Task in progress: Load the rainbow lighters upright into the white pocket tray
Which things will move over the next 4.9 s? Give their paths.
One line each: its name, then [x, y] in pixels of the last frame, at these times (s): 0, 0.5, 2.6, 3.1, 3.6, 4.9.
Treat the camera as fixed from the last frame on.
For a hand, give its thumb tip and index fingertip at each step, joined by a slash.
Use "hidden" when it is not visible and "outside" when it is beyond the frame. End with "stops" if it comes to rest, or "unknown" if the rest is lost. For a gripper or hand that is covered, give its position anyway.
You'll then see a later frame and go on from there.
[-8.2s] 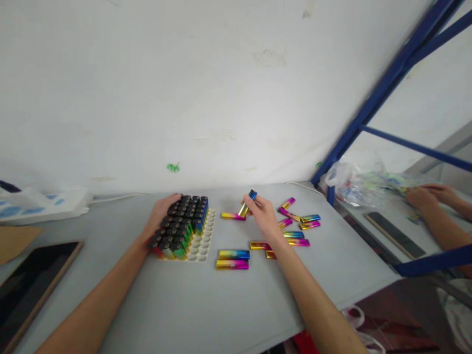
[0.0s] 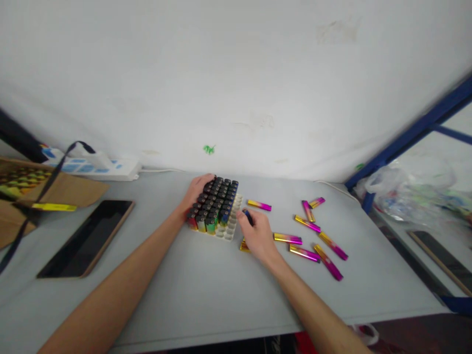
blue and gold lighter: hidden hidden [257, 239] [255, 221] [252, 217] [242, 225]
pink and gold lighter: [308, 223] [308, 223] [293, 214] stops
right hand: [236, 210]/[245, 227] [237, 207]/[238, 213] [283, 236]/[288, 213] [259, 225]/[258, 221] [251, 203]/[246, 215] [235, 219]/[247, 235]

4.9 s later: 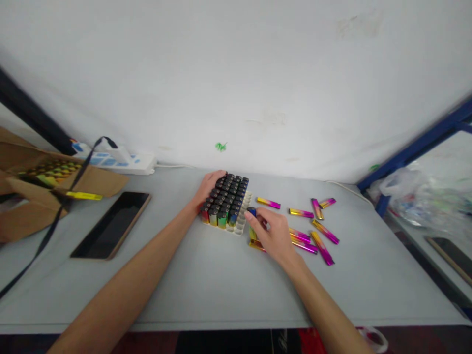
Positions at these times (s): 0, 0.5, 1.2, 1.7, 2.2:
blue and gold lighter: [252, 220] [238, 225] [230, 222] stops
pink and gold lighter: [268, 203] [268, 203] [268, 202] [271, 191] [273, 193]
right hand: [246, 214]/[256, 230] [231, 229]/[240, 233] [272, 206]/[273, 201] [268, 185]/[270, 191] [264, 187]/[266, 203]

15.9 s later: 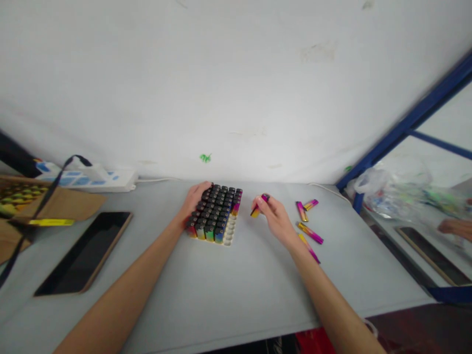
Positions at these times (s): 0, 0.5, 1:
pink and gold lighter: [260, 206] [254, 214] [257, 221]
right hand: [257, 197]/[253, 208] [253, 204]/[250, 220] [255, 203]/[257, 229]

